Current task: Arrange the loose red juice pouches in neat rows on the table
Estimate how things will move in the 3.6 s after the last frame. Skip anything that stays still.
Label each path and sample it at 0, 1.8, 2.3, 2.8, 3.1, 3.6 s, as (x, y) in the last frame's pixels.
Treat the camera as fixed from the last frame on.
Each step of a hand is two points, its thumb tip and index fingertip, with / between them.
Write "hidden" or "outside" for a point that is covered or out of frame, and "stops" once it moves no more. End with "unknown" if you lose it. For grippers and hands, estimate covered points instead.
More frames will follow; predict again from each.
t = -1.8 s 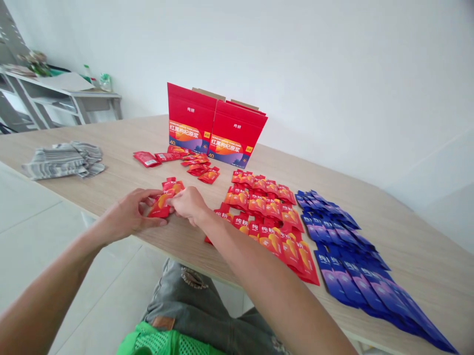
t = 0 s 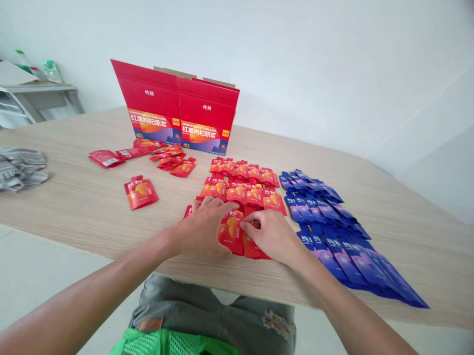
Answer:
red juice pouch: (141, 192) (137, 200) (185, 193) (205, 223) (205, 224) (204, 230)
left hand: (228, 256)/(238, 211) (148, 192)/(139, 182) (184, 188)/(178, 190) (199, 216)/(196, 207) (196, 218)/(197, 209) (193, 226)/(194, 220)
right hand: (242, 223)/(243, 232) (149, 187)/(147, 191) (197, 179)/(202, 183) (215, 207)/(224, 217) (214, 208)/(225, 223) (213, 214)/(224, 226)

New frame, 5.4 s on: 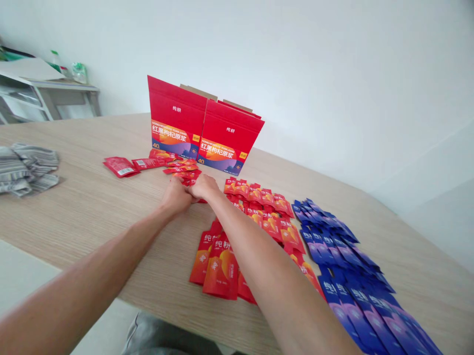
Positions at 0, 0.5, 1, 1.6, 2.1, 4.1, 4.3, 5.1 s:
red juice pouch: (197, 196) (200, 195) (199, 193) (240, 176) (250, 189) hidden hidden (256, 193)
red juice pouch: (187, 178) (187, 178) (187, 178) (187, 178) (187, 178) (189, 184) (191, 184) (203, 180)
left hand: (206, 200)/(192, 184) (202, 197)/(199, 191) (202, 196)/(200, 190) (209, 190)/(199, 182) (212, 194)/(204, 183) (195, 191)/(184, 180) (198, 190)/(185, 179) (201, 181)/(201, 180)

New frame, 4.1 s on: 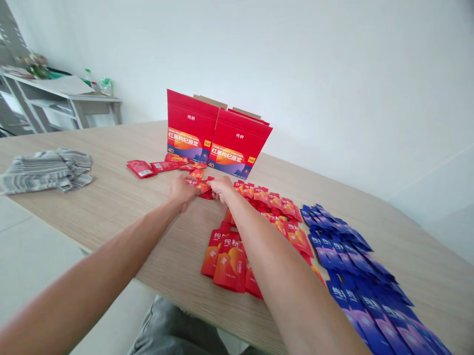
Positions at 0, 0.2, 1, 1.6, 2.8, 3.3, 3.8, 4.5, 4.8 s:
red juice pouch: (201, 185) (202, 185) (215, 182) (275, 178) (262, 194) (262, 194) (262, 194) hidden hidden
red juice pouch: hidden hidden hidden (214, 186) (208, 188) (203, 186) (278, 185) (274, 202) (274, 202)
red juice pouch: (201, 169) (201, 169) (201, 169) (201, 169) (200, 176) stops
left hand: (206, 191)/(196, 182) (209, 191)/(197, 180) (212, 182)/(212, 181) (220, 186)/(218, 186) (198, 181)/(202, 181) (198, 181)/(200, 181) (205, 184)/(202, 183) (203, 182)/(201, 183) (201, 183)/(201, 183)

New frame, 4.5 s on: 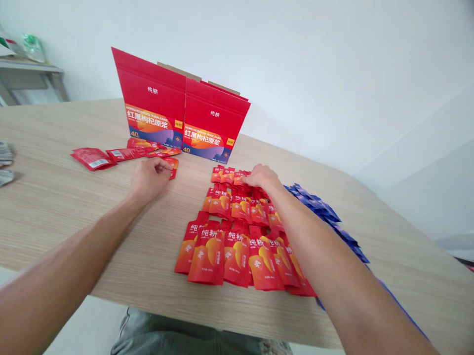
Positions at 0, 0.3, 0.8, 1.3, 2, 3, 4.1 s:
red juice pouch: (171, 167) (171, 166) (170, 169) (174, 162) (179, 151) (180, 177) (235, 208)
left hand: (173, 171)/(171, 172) (171, 171)/(171, 171) (179, 176)/(171, 166) (164, 176)/(165, 169) (164, 161)/(164, 158) (178, 159)/(177, 159) (176, 172)/(180, 165)
right hand: (244, 182)/(253, 176) (246, 182)/(253, 177) (242, 179)/(249, 173) (226, 175)/(232, 169) (214, 150)/(216, 161) (178, 184)/(189, 170) (222, 201)/(231, 197)

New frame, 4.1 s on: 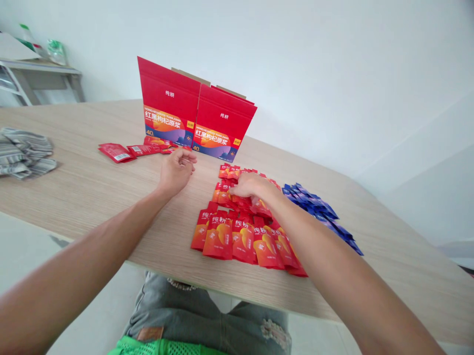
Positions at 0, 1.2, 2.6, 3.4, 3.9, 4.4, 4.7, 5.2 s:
red juice pouch: hidden hidden (182, 182) (254, 182) (253, 196) (257, 178) (283, 172) (279, 213)
red juice pouch: (144, 150) hidden (137, 174) stops
red juice pouch: (156, 142) hidden (154, 163) (171, 166) stops
right hand: (230, 194)/(237, 191) (258, 196)/(267, 195) (280, 211)/(281, 208) (248, 199)/(260, 187) (260, 188)/(260, 192) (252, 190)/(262, 184) (273, 183)/(287, 183) (266, 203)/(277, 204)

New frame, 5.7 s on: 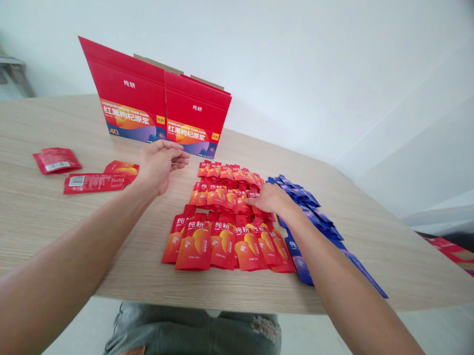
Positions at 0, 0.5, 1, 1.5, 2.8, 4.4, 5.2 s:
red juice pouch: (96, 182) (93, 188) (89, 187) (207, 192) (244, 172) (240, 204) (237, 201)
red juice pouch: (124, 170) (124, 170) (124, 170) (124, 170) (124, 170) (137, 173) (138, 161)
left hand: (186, 150)/(179, 149) (122, 179)/(121, 161) (108, 182)/(91, 171) (215, 170)/(209, 172) (233, 167)/(231, 168) (144, 170)/(133, 162) (141, 171)/(131, 168)
right hand: (245, 199)/(258, 198) (250, 191)/(264, 193) (255, 191)/(267, 193) (192, 202)/(203, 180) (237, 180)/(249, 180) (224, 197)/(237, 191) (258, 190)/(267, 192)

